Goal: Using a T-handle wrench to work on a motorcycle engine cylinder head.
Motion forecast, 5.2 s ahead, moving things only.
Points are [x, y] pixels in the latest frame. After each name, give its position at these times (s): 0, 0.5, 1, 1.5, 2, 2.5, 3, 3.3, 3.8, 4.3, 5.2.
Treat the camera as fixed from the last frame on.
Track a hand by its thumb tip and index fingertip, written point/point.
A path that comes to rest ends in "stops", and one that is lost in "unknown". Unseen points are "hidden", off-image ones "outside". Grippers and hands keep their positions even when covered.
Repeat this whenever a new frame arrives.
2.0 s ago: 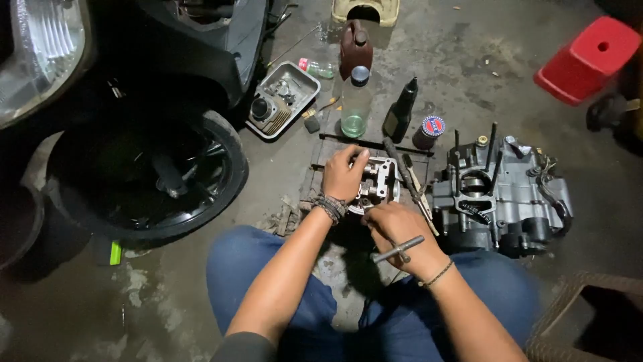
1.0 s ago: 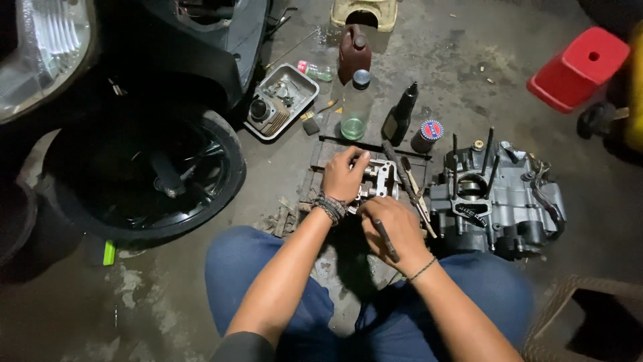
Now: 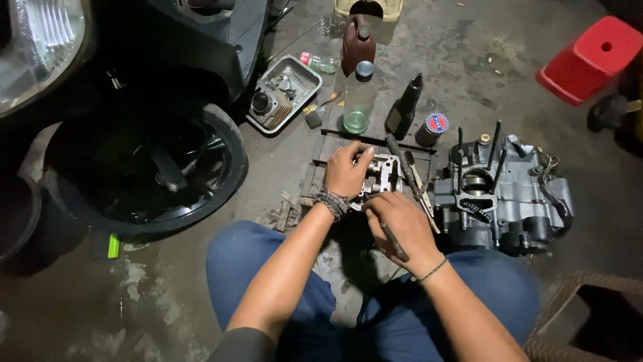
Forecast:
metal T-handle wrench: [393, 240] [390, 243] [396, 239] [397, 238] [403, 236] [402, 236] [407, 232] [399, 234] [406, 236] [395, 244] [401, 240]

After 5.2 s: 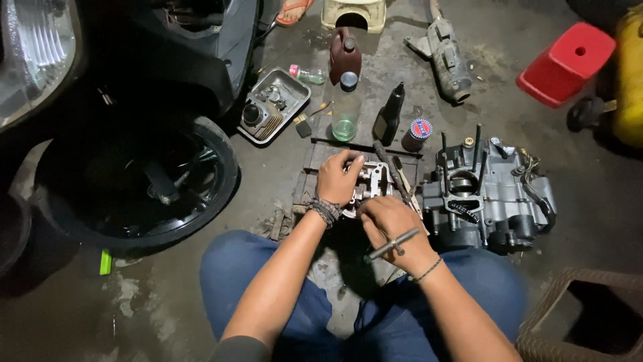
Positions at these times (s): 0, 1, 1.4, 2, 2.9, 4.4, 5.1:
right hand: [366, 213]/[366, 221] [363, 224]/[363, 228] [364, 219]/[362, 220] [359, 225]/[359, 222] [362, 230]/[360, 223] stops

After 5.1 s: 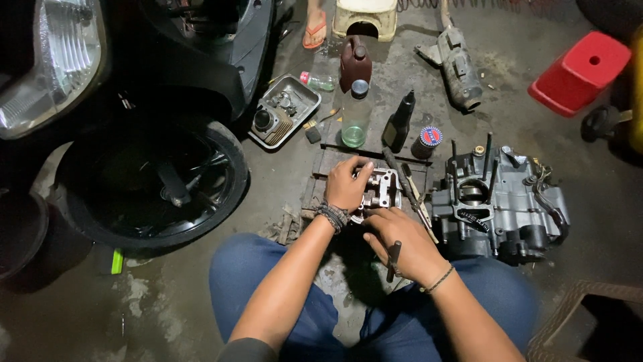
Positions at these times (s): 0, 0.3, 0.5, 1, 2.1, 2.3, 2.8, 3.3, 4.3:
metal T-handle wrench: [394, 260] [393, 261] [394, 261] [394, 261] [393, 260] [393, 260] [409, 244] [408, 248] [411, 254]
right hand: [368, 235]/[367, 226] [367, 235]/[367, 227] [368, 235]/[367, 227] [369, 234]/[368, 228] [370, 235]/[368, 227] [369, 235]/[367, 226] [374, 225]/[377, 230] stops

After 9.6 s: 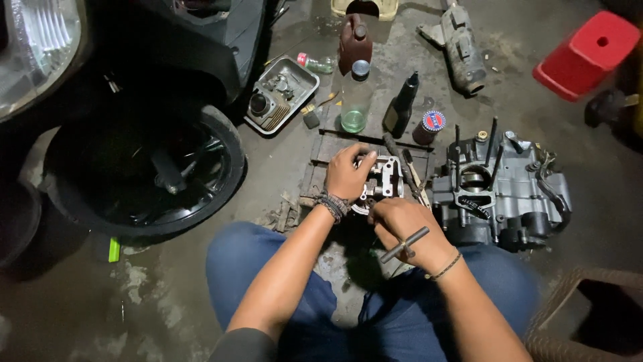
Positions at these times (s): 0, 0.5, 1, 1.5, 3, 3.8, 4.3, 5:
metal T-handle wrench: [404, 244] [407, 245] [412, 242] [414, 244] [400, 261] [404, 257] [404, 258] [414, 255]
left hand: [374, 155]/[371, 156] [373, 154]/[371, 155] [373, 154]/[370, 155] [373, 155]/[370, 156] [367, 166]/[366, 163] stops
right hand: [382, 223]/[376, 226] [383, 221]/[382, 230] [385, 220]/[383, 229] [387, 222]/[387, 232] [379, 236]/[376, 232] [379, 235]/[377, 231] [384, 236]/[378, 230] [387, 238]/[381, 234]

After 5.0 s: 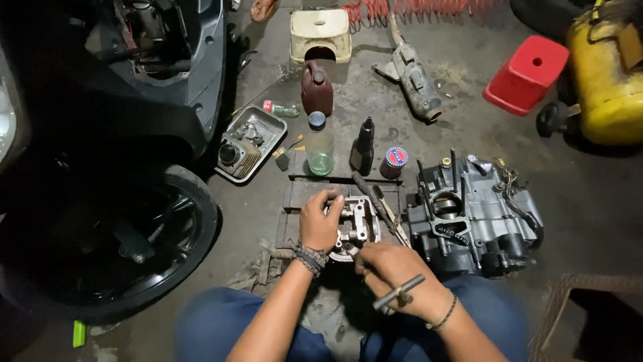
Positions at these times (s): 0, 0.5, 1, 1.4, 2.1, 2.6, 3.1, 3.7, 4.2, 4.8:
metal T-handle wrench: [399, 291] [396, 291] [393, 300] [388, 299] [388, 297] [388, 293] [384, 298] [386, 300] [390, 298] [391, 296]

